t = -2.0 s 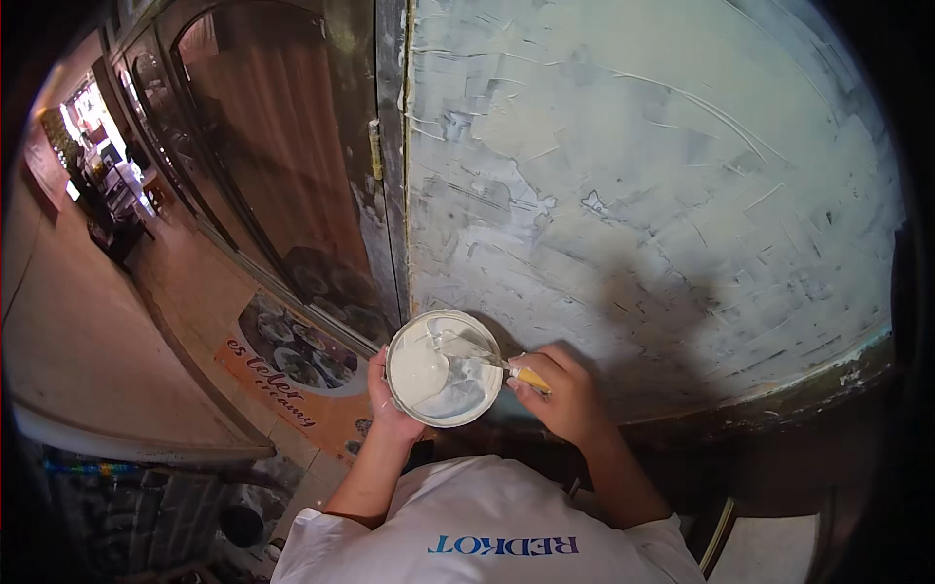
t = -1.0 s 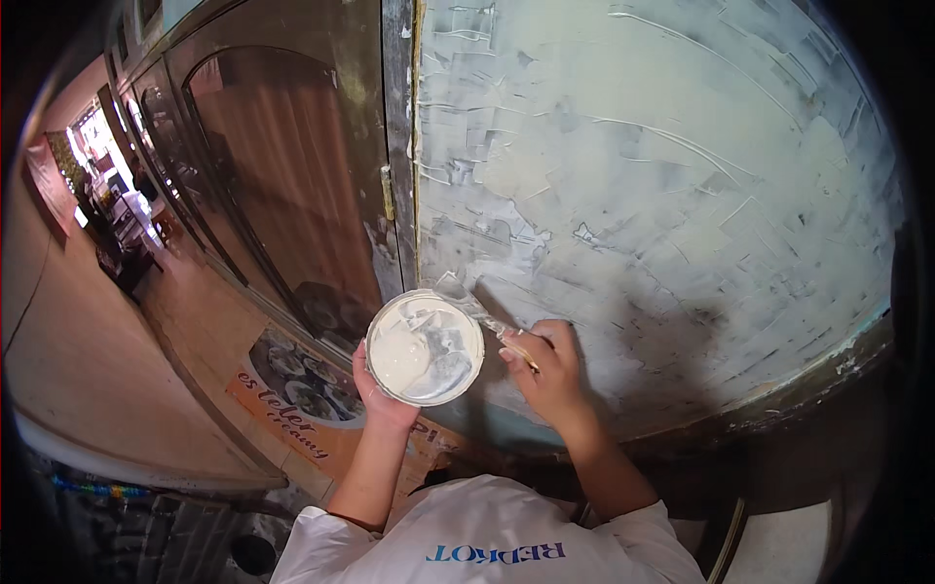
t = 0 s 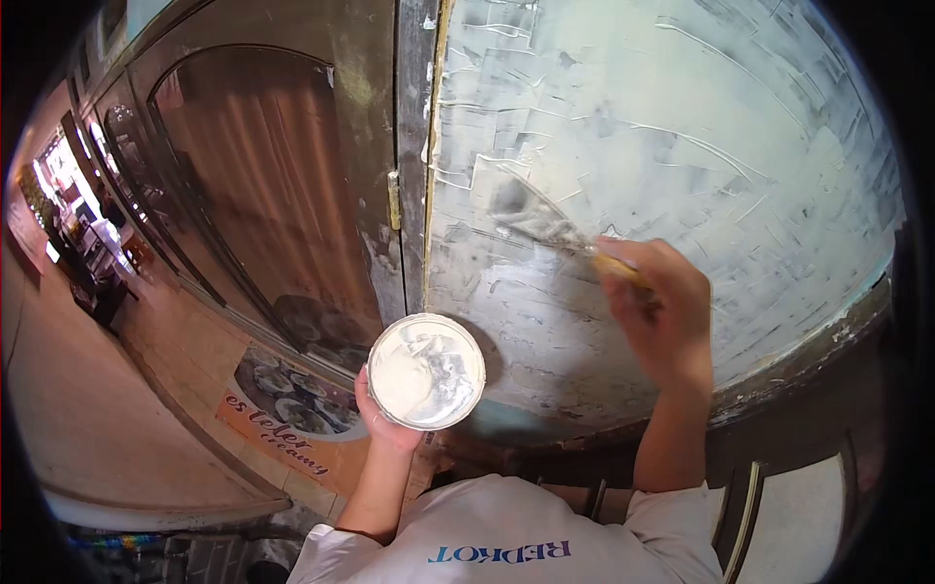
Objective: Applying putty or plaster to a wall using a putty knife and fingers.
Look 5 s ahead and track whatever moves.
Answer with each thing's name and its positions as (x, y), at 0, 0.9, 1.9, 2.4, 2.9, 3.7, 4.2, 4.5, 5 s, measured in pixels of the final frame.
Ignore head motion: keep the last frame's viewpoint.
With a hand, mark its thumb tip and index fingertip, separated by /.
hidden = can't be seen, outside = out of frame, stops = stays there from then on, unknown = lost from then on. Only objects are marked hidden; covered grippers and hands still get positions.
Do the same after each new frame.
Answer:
round tub of white putty: (427, 371) (440, 371) (435, 366) (435, 366) (425, 369) (417, 372) (420, 387) (416, 387) (466, 408)
yellow-handled putty knife: (577, 244) (559, 308) (451, 217) (453, 190) (454, 186) (499, 278) (534, 335) (505, 400) (498, 386)
left hand: (365, 366)/(400, 337) (381, 360)/(419, 335) (376, 360)/(408, 333) (374, 359)/(408, 332) (365, 365)/(398, 338) (358, 368)/(390, 340) (357, 376)/(392, 351) (352, 387)/(389, 357) (409, 382)/(453, 367)
right hand: (614, 274)/(613, 243) (599, 338)/(586, 316) (500, 274)/(479, 251) (493, 250)/(482, 214) (498, 243)/(483, 211) (542, 326)/(510, 278) (572, 359)/(549, 337) (541, 413)/(523, 396) (535, 397)/(514, 386)

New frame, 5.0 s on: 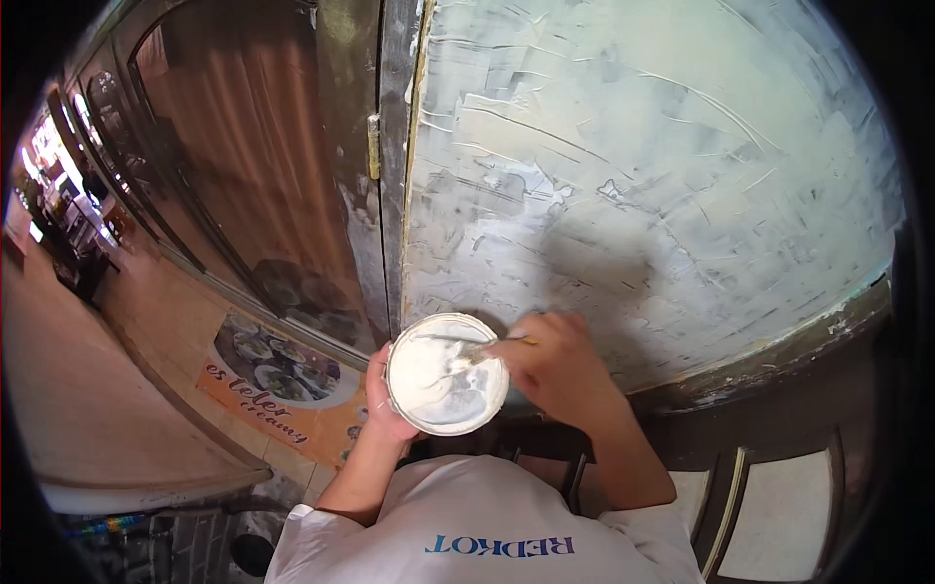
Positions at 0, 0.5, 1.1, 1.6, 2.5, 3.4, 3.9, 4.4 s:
round tub of white putty: (447, 374) (431, 368) (447, 383) (431, 386) (387, 345) (380, 338) (375, 337) hidden
yellow-handled putty knife: (482, 352) (515, 362) (491, 389) (481, 373) (440, 338) (463, 268) (484, 271) (491, 286)
left hand: (387, 344)/(435, 329) (369, 350)/(414, 330) (386, 371)/(423, 349) (376, 388)/(401, 362) (333, 348)/(356, 322) (326, 333)/(353, 310) (321, 334)/(349, 311) unknown
right hand: (521, 365)/(500, 352) (548, 372)/(530, 361) (518, 406)/(501, 382) (503, 390)/(491, 371) (455, 352)/(457, 337) (483, 294)/(488, 270) (498, 297)/(501, 274) (501, 313)/(505, 291)

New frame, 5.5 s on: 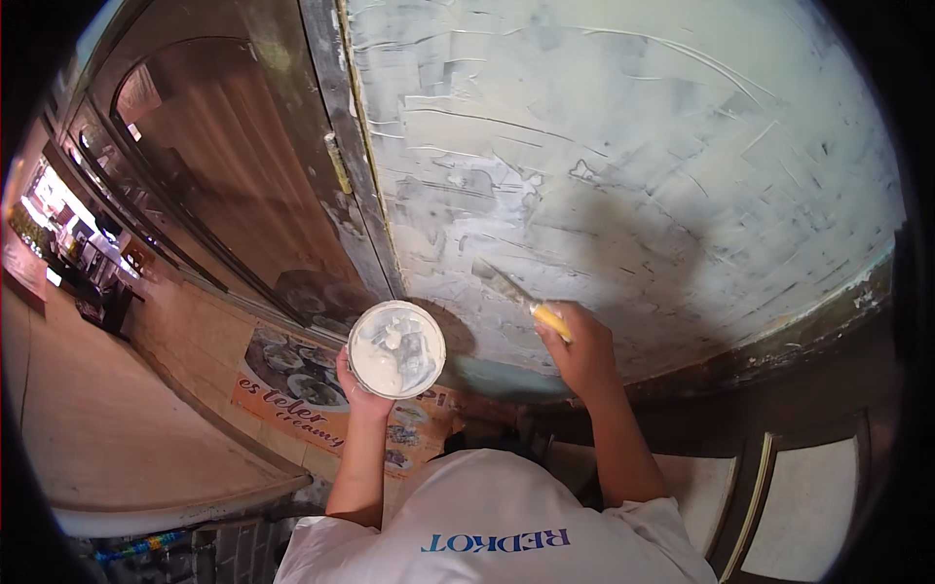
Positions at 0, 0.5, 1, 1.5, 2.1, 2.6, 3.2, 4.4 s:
round tub of white putty: (396, 350) (402, 354) (416, 363) (426, 364) (438, 365) (447, 369) (434, 358) (421, 300)
yellow-handled putty knife: (526, 301) (486, 362) (458, 367) (480, 380) (488, 368) (498, 363) (496, 351) (518, 309)
left hand: (342, 348)/(370, 324) (345, 352)/(375, 328) (362, 356)/(392, 335) unknown
right hand: (546, 329)/(555, 311) (508, 369)/(510, 361) (474, 388)/(472, 368) (493, 392)/(494, 380) (509, 387)/(508, 368) (520, 373)/(520, 366) (517, 368)/(514, 352) (561, 322)/(556, 320)

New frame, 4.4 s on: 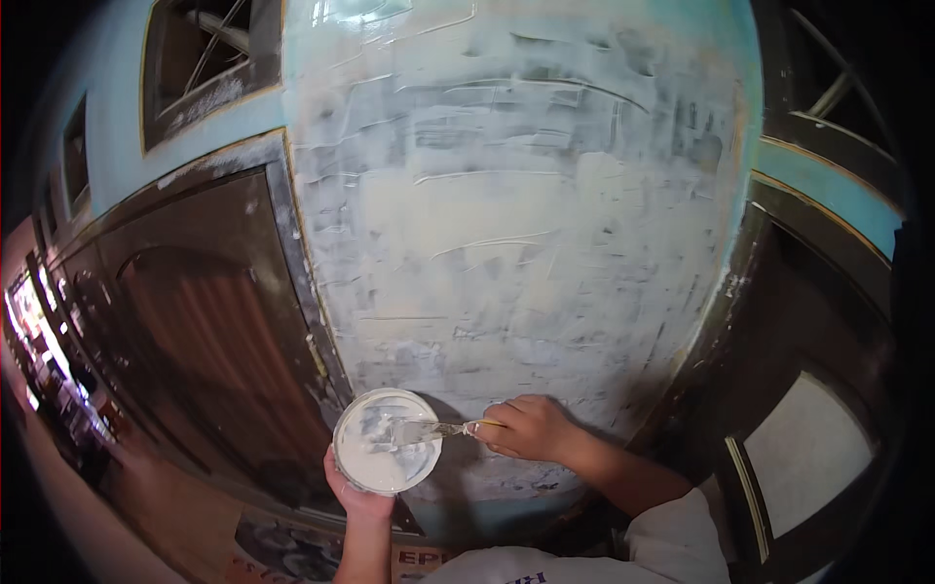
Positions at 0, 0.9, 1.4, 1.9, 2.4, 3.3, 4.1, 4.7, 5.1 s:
round tub of white putty: (387, 441) (404, 443) (415, 444) (425, 447) (441, 447) (454, 455) (456, 454) (453, 440) (441, 433)
yellow-handled putty knife: (453, 429) (613, 89) (729, 52) (745, 81) (741, 95) (733, 128) (696, 31) (543, 347) (518, 399)
left hand: (331, 443)/(352, 416) (347, 445)/(372, 420) (358, 441)/(383, 421) (367, 441)/(395, 422) (385, 444)/(412, 422) (394, 449)/(425, 427) (397, 450)/(426, 427) (393, 435)/(423, 409) (380, 431)/(409, 405)
right hand: (487, 431)/(479, 428) (642, 134)/(646, 98) (734, 74)/(746, 64) (741, 106)/(757, 98) (736, 126)/(753, 116) (724, 153)/(742, 140) (693, 68)/(712, 59) (592, 353)/(574, 322) (567, 389)/(544, 385)

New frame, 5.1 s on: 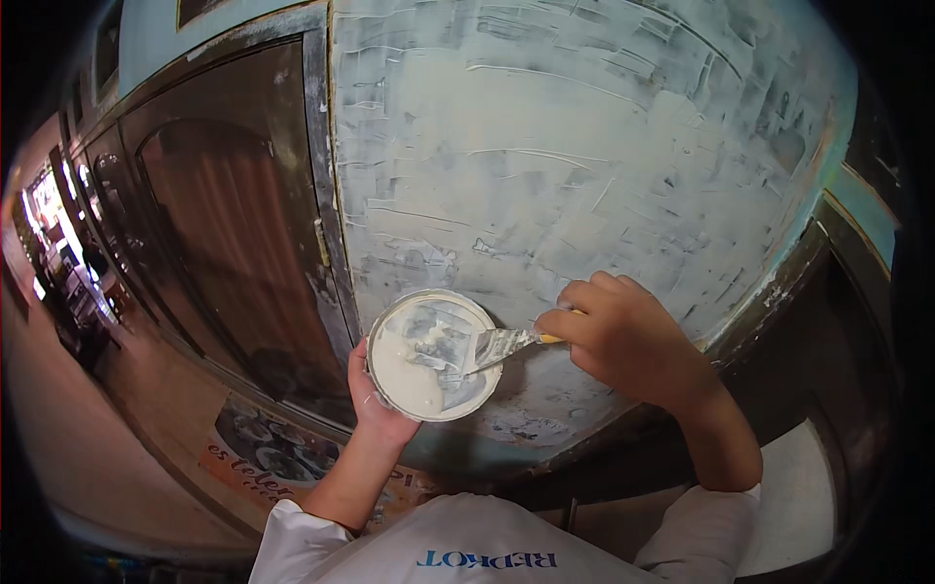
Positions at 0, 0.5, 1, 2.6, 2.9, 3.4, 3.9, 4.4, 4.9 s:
round tub of white putty: (434, 355) (459, 367) (457, 353) (490, 352) (488, 356) (483, 358) (466, 360) (469, 362) (480, 364)
yellow-handled putty knife: (526, 339) (495, 361) (533, 329) (809, 64) (810, 44) (814, 71) (793, 78) (801, 112) (789, 111)
left hand: (370, 338)/(407, 317) (394, 345)/(439, 326) (392, 334)/(433, 313) (418, 325)/(467, 305) (417, 327)/(467, 308) (417, 328)/(463, 312) (398, 334)/(443, 316) (402, 337)/(447, 318) (419, 338)/(461, 321)
right hand: (581, 344)/(558, 332) (533, 368)/(520, 350) (568, 347)/(569, 326) (800, 92)/(809, 94) (812, 52)/(813, 63) (812, 77)/(820, 94) (796, 92)/(798, 108) (802, 126)/(801, 139) (788, 129)/(791, 141)

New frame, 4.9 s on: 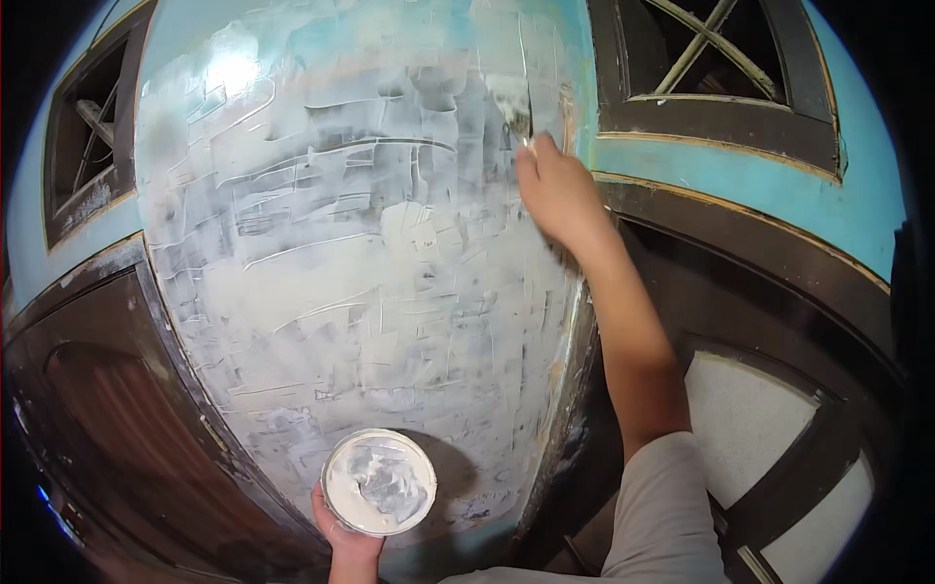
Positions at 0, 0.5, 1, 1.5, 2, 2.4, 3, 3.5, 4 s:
round tub of white putty: (378, 482) (384, 480) (397, 478) (402, 481) (400, 482) (391, 483) (384, 494) stops
yellow-handled putty knife: (523, 134) (536, 147) (562, 157) (541, 138) (533, 118) (541, 194) (501, 384) (430, 454) (425, 463)
left hand: (320, 482)/(345, 455) (321, 478)/(351, 451) (337, 475)/(366, 452) (343, 477)/(371, 451) (339, 478)/(367, 454) (333, 481)/(358, 455) (329, 493)/(353, 469) (328, 493)/(352, 466) (333, 501)/(355, 476)
right hand: (524, 153)/(538, 158) (538, 170)/(551, 175) (560, 175)/(566, 184) (543, 158)/(553, 160) (534, 136)/(546, 137) (539, 221)/(553, 222) (510, 400)/(509, 386) (457, 466)/(448, 440) (451, 454)/(445, 444)

